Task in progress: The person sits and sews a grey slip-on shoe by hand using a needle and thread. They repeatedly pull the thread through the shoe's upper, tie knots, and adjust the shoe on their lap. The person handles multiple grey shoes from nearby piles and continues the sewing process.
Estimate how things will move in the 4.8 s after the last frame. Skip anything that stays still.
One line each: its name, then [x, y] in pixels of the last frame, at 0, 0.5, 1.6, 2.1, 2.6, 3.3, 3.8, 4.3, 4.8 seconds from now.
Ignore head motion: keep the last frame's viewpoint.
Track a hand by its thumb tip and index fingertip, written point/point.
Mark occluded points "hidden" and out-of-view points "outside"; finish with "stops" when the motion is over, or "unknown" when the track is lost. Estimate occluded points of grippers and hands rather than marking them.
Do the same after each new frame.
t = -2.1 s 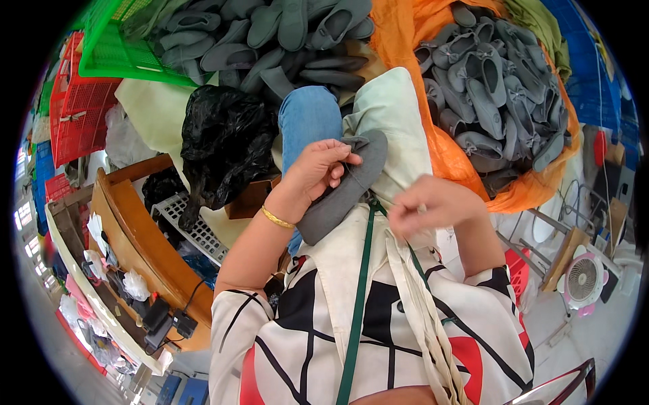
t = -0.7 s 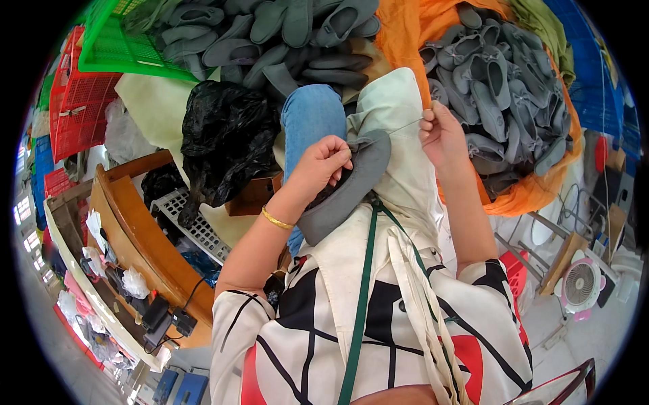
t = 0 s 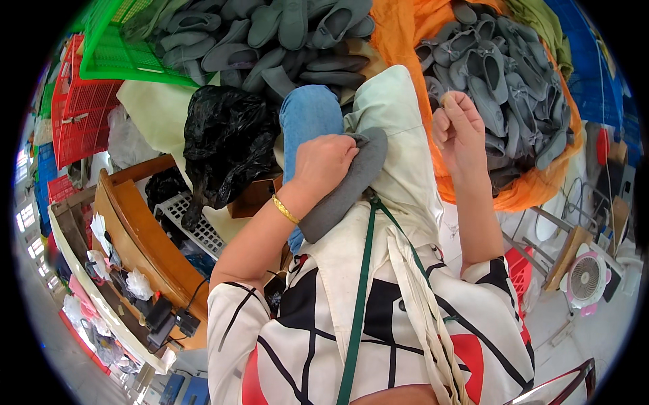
grey slip-on shoe: [348, 186] [348, 187] [349, 190] [345, 191] [345, 191] [346, 188] [344, 155] [335, 167] [329, 167]
needle and thread: [441, 101] hidden hidden hidden [374, 122] [398, 142] [539, 120] [383, 141] [380, 144]
small thread snips: [371, 195] [371, 195] [400, 187] [366, 151] [364, 153] [376, 191] stops
left hand: [355, 151]/[350, 150] [354, 147]/[352, 147] [350, 142]/[352, 146] [349, 141]/[351, 147] [350, 142]/[351, 147] [359, 168]/[356, 174] [351, 180]/[347, 174] [347, 180]/[352, 169] [334, 185]/[346, 163]
right hand: [449, 100]/[444, 101] [486, 77]/[481, 75] [403, 192]/[399, 183] [367, 161]/[378, 156] [364, 166]/[372, 159] [409, 155]/[409, 152] [533, 133]/[534, 119] [381, 161]/[393, 164] [378, 153]/[385, 161]

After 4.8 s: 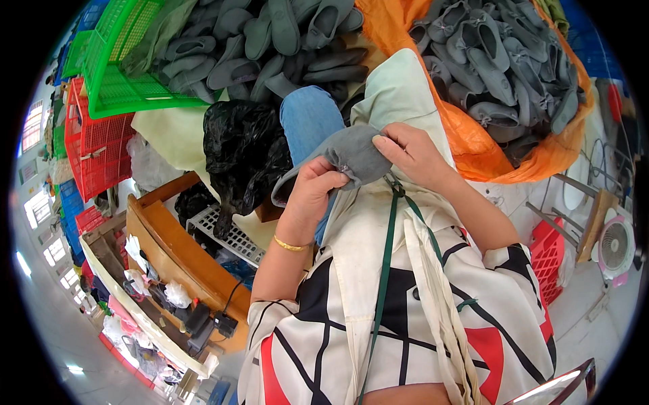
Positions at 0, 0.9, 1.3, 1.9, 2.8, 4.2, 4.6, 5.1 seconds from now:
grey slip-on shoe: [335, 162] [357, 117] hidden hidden hidden hidden hidden hidden
needle and thread: [381, 132] hidden hidden hidden hidden hidden hidden [396, 100]
bunch of grey fabric bows: hidden hidden hidden hidden hidden [249, 177] [288, 163] [375, 167]
left hand: [342, 178]/[351, 156] [339, 143]/[336, 140] [357, 153]/[356, 152] [270, 177]/[265, 178] [286, 166]/[284, 169] [258, 171]/[263, 169] [326, 179]/[319, 152] [378, 182]/[375, 157]
right hand: [377, 141]/[388, 148] [417, 123]/[407, 121] [442, 100]/[435, 99] [401, 97]/[398, 101] [403, 85]/[402, 85] [352, 94]/[348, 92] [382, 94]/[382, 90] [400, 107]/[400, 104]

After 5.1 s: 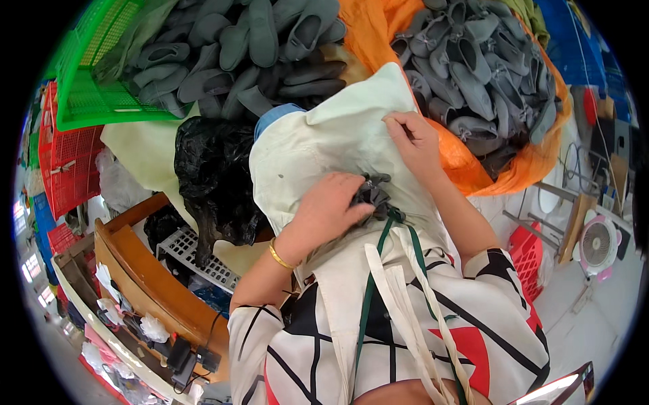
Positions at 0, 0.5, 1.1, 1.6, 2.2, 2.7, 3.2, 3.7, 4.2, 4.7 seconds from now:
needle and thread: [384, 117] [381, 159] [374, 201] [373, 204] [388, 187] [374, 219] [373, 222] [373, 226] stops
bunch of grey fabric bows: [371, 194] [359, 190] stops
grey fabric bow: hidden [361, 169] [365, 202] [369, 213] [370, 214] [375, 228] [375, 231] [376, 234] stops
left hand: [366, 207]/[362, 180] [350, 180]/[350, 175] [364, 208]/[366, 195] [369, 221]/[367, 207] [361, 224]/[363, 209] [361, 233]/[369, 219] [362, 235]/[370, 222] [366, 240]/[372, 226] [370, 241]/[369, 230] [371, 243]/[372, 234]
right hand: [391, 125]/[390, 122] [385, 166]/[381, 169] [380, 204]/[380, 196] [378, 211]/[376, 203] [389, 196]/[381, 193] [389, 224]/[379, 218] [388, 224]/[377, 221] [383, 230]/[381, 230] [385, 231]/[374, 230] [386, 233]/[376, 234]

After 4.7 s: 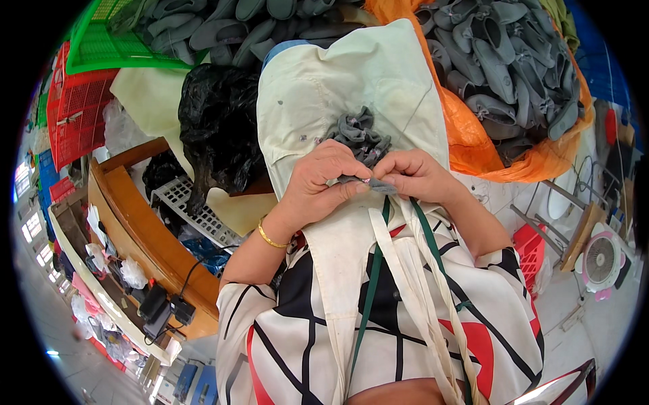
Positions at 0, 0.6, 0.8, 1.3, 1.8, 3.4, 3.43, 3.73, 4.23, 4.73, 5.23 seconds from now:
needle and thread: [370, 177] [374, 163] [368, 154] [427, 137] [421, 109] hidden hidden hidden hidden hidden hidden
grey fabric bow: [369, 183] [370, 172] [362, 160] [357, 151] [339, 139] [423, 74] [422, 74] [421, 72] [419, 76] [409, 75] [401, 65]
grey slip-on shoe: hidden hidden hidden hidden hidden hidden hidden hidden hidden [305, 55] [289, 45]
left hand: [365, 189]/[367, 178] [366, 177]/[366, 167] [360, 163]/[358, 154] [351, 143]/[350, 135] [349, 140]/[348, 133] [319, 83]/[320, 84] [320, 87]/[322, 88] [325, 108]/[327, 108] [331, 112]/[332, 112] [298, 41]/[305, 37] [273, 49]/[268, 44]
right hand: [384, 183]/[372, 182] [382, 160]/[371, 145] [381, 153]/[382, 146] [454, 121]/[444, 129] [429, 121]/[430, 107] [432, 77]/[434, 67] [433, 77]/[434, 67] [430, 72]/[432, 67] [429, 77]/[432, 68] [424, 83]/[421, 65] [410, 68]/[416, 63]

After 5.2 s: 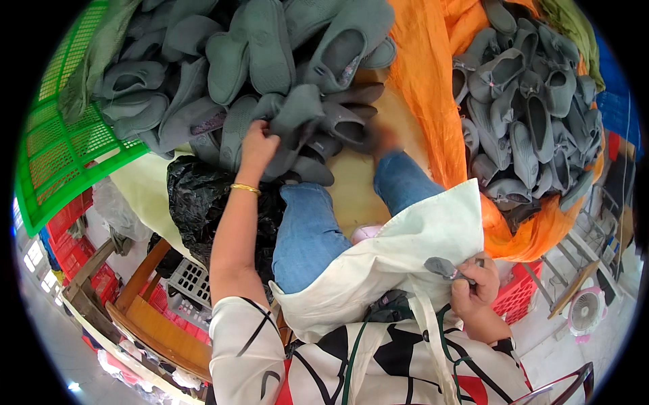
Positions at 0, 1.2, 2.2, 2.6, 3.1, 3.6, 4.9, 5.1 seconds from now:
needle and thread: hidden hidden [394, 319] [397, 313] [358, 325] [357, 320] [353, 321] [370, 321]
grey fabric bow: [445, 268] [377, 297] [334, 330] [337, 328] [337, 330] [339, 327] [338, 328] [347, 334]
grey slip-on shoe: [290, 124] [322, 323] [334, 321] [337, 319] [336, 323] [335, 320] [332, 324] [331, 335]
left hand: [270, 133]/[262, 120] [334, 336]/[312, 331] [336, 324]/[337, 302] [338, 319]/[337, 301] [338, 321]/[338, 314] [342, 320]/[343, 312] [352, 323]/[356, 312] [362, 326]/[367, 320]
right hand: [453, 284]/[462, 269] [398, 303]/[395, 296] [403, 322]/[400, 318] [408, 316]/[402, 306] [369, 330]/[365, 322] [367, 325]/[365, 320] [362, 320]/[361, 315] [365, 330]/[365, 326]

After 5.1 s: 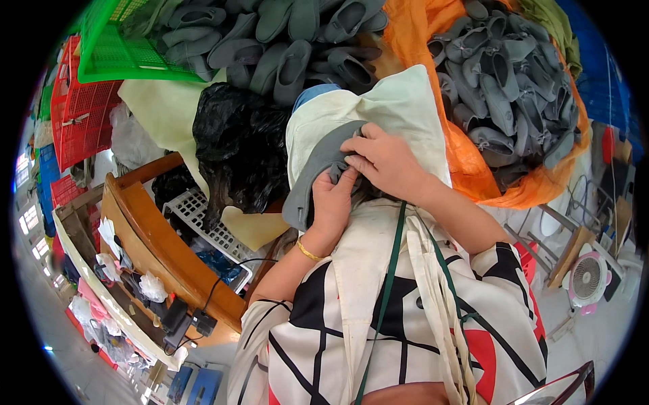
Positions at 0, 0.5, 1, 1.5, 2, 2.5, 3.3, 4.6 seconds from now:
needle and thread: [361, 152] [399, 153] [446, 145] [413, 158] [376, 173] [376, 170] [374, 173] [386, 181]
grey fabric bow: [340, 169] [379, 157] [364, 160] [362, 165] [363, 168] [365, 167] [366, 168] [379, 173]
grey slip-on shoe: [324, 169] [372, 148] [370, 149] [371, 149] [368, 149] stops
left hand: [354, 164]/[358, 161] [384, 164]/[381, 156] [376, 165]/[369, 163] [363, 171]/[364, 172] [355, 166]/[364, 165] [356, 167]/[363, 161] [356, 165]/[363, 161] [380, 181]/[375, 174]
right hand: [356, 153]/[356, 147] [408, 137]/[404, 144] [457, 138]/[455, 142] [479, 142]/[475, 139] [386, 183]/[380, 180] [388, 179]/[382, 175] [385, 182]/[378, 176] [387, 184]/[386, 186]

